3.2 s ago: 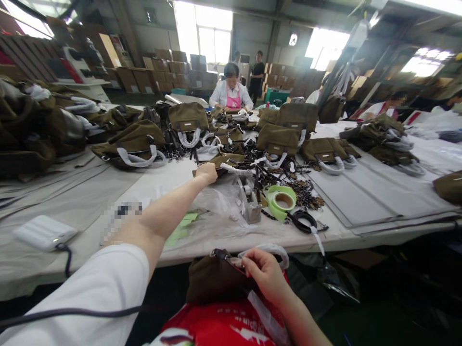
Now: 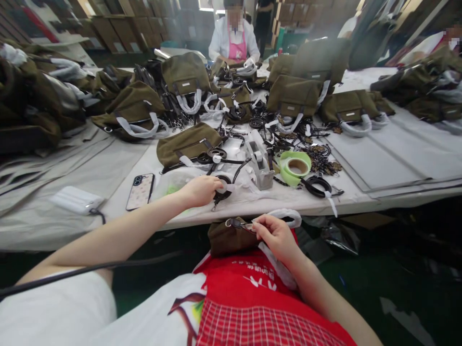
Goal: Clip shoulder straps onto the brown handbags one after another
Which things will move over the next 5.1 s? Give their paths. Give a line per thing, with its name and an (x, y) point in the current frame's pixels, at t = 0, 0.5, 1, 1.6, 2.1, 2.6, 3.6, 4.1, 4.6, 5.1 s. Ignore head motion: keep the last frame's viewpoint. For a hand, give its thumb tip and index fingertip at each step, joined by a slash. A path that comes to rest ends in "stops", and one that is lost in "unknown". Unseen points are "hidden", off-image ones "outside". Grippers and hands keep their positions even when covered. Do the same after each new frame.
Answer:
olive-brown handbag with wrapped handles: (231, 237) (231, 234) (234, 236) (234, 238) (243, 239) (235, 237) stops
coiled dark shoulder strap: (222, 187) (217, 204) stops
small metal clasp: hidden (240, 157) (258, 199) (260, 205) (262, 213) (257, 218) (259, 217) (264, 218) stops
left hand: (212, 191)/(223, 192) (243, 164)/(239, 164) (257, 208)/(252, 213) (256, 213)/(254, 219) (255, 216)/(254, 220) (254, 221)/(252, 222) (255, 216)/(256, 219) (266, 211)/(259, 213) (264, 218)/(264, 223) (261, 218)/(261, 223)
right hand: (254, 224)/(254, 231) (256, 220)/(253, 226) (261, 210)/(257, 214) (260, 210)/(261, 207) (259, 216)/(261, 205) (261, 217)/(261, 211) (271, 216)/(271, 210) (271, 217)/(267, 217) (268, 219)/(262, 218) (267, 220)/(261, 222)

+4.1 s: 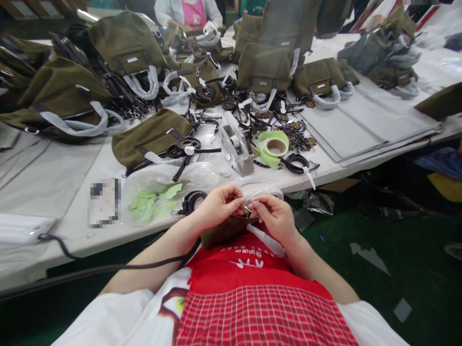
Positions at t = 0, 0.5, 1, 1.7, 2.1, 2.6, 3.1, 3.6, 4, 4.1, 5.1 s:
olive-brown handbag with wrapped handles: (224, 231) (224, 230) (223, 230) (225, 232) (228, 233) (237, 233) (224, 226) (224, 225) (203, 234) (208, 238) (211, 238)
coiled dark shoulder strap: (193, 202) (193, 202) (193, 202) (193, 202) (193, 202) (193, 202) (198, 205) (193, 202) (184, 201) (201, 210) hidden
left hand: (248, 199)/(242, 202) (247, 206)/(248, 211) (245, 207)/(245, 212) (245, 205)/(244, 212) (245, 205)/(246, 211) (246, 205)/(247, 211) (198, 192)/(189, 183) (187, 199)/(188, 194) (178, 196)/(191, 180) (191, 204)/(201, 194) (226, 228)/(231, 210)
right hand: (254, 204)/(250, 204) (252, 206)/(246, 206) (250, 208)/(245, 210) (253, 200)/(251, 215) (253, 200)/(252, 214) (253, 201)/(255, 216) (261, 217)/(263, 217) (256, 225)/(256, 225) (232, 239)/(229, 240) (229, 240)/(225, 241) (210, 255)/(211, 256)

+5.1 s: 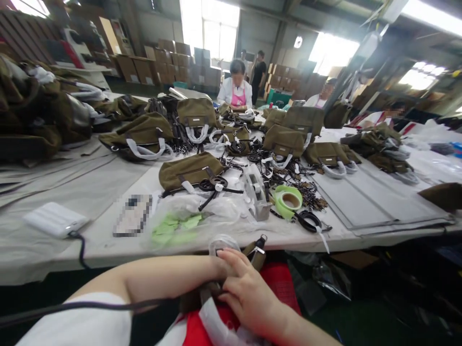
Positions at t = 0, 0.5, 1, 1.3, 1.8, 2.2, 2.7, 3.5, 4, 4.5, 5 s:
olive-brown handbag with wrapped handles: (224, 281) (220, 289) (239, 291) (242, 290) (227, 268) (225, 260) (225, 261) (229, 254) (233, 249) (227, 251) (227, 251)
leopard-print charm with cord: hidden hidden hidden hidden hidden hidden hidden (306, 189) (325, 190) (272, 258) (272, 256)
left hand: (239, 274)/(246, 254) (243, 267)/(246, 273) (231, 294)/(245, 284) (215, 292)/(237, 276) (213, 236)/(210, 242) (212, 230)/(205, 238) (207, 232)/(202, 238) (207, 233)/(201, 237) (211, 230)/(198, 213) (266, 245)/(267, 238) (271, 256)/(273, 258)
right hand: (223, 300)/(223, 301) (233, 290)/(235, 286) (248, 283)/(246, 281) (287, 266)/(278, 263) (274, 248)/(269, 247) (279, 227)/(276, 227) (278, 210)/(277, 207) (305, 193)/(308, 194) (324, 189)/(321, 195) (272, 254)/(272, 267) (285, 237)/(281, 244)

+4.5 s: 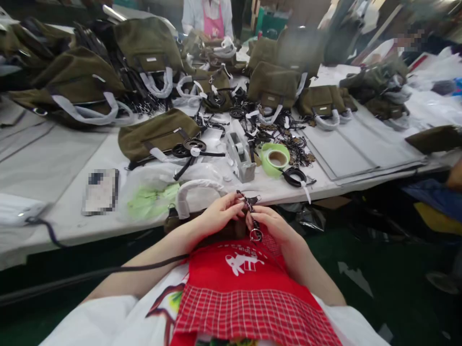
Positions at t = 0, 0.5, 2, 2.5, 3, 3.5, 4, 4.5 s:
leopard-print charm with cord: (251, 217) (251, 215) (253, 214) (252, 211) (250, 205) (248, 203) (252, 203) (259, 231)
left hand: (245, 206)/(248, 198) (249, 216)/(253, 216) (251, 206)/(249, 204) (252, 205)/(251, 201) (249, 208)/(248, 208) (247, 205)/(247, 206) (246, 205)/(251, 202) (253, 204)/(251, 214)
right hand: (250, 214)/(251, 225) (264, 196)/(260, 203) (273, 207)/(271, 209) (257, 211)/(260, 215) (254, 205)/(255, 202) (253, 205)/(250, 201) (259, 202)/(252, 203) (256, 209)/(254, 220)

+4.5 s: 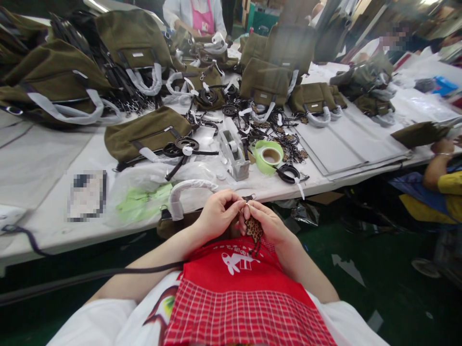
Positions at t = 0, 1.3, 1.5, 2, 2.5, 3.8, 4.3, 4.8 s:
olive-brown handbag with wrapped handles: (183, 222) (196, 222) (194, 219) (195, 214) (193, 218) (208, 218) (208, 226) (211, 231)
leopard-print charm with cord: (253, 229) (253, 222) (255, 223) (237, 225) (233, 225) (236, 224) hidden hidden
left hand: (247, 202)/(246, 213) (239, 214)/(234, 211) (238, 204)/(237, 207) (233, 193)/(228, 203) (230, 206)/(223, 216) (225, 228)/(233, 217) (145, 181)/(147, 185) (161, 179)/(163, 185)
right hand: (250, 207)/(248, 218) (245, 204)/(249, 214) (246, 204)/(251, 214) (229, 212)/(232, 216) (230, 206)/(234, 212) (252, 195)/(253, 197) (234, 220)/(232, 207) (237, 222)/(237, 226)

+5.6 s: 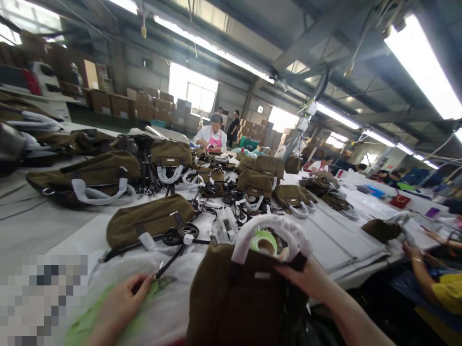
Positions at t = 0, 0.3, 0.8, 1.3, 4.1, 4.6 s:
olive-brown handbag with wrapped handles: (245, 298) (262, 185) (256, 194) stops
olive-brown handbag with wrapped handles: (150, 222) (150, 222) (150, 222) (150, 222) outside outside
left hand: (153, 276)/(153, 285) (153, 276)/(153, 287) (154, 276)/(151, 285) (152, 265)/(154, 258) (184, 339)/outside (213, 306)/(204, 330)
right hand: (277, 261)/(276, 257) (292, 170)/(298, 168) (249, 296)/(248, 299) (247, 329)/(246, 338) (265, 307)/outside outside

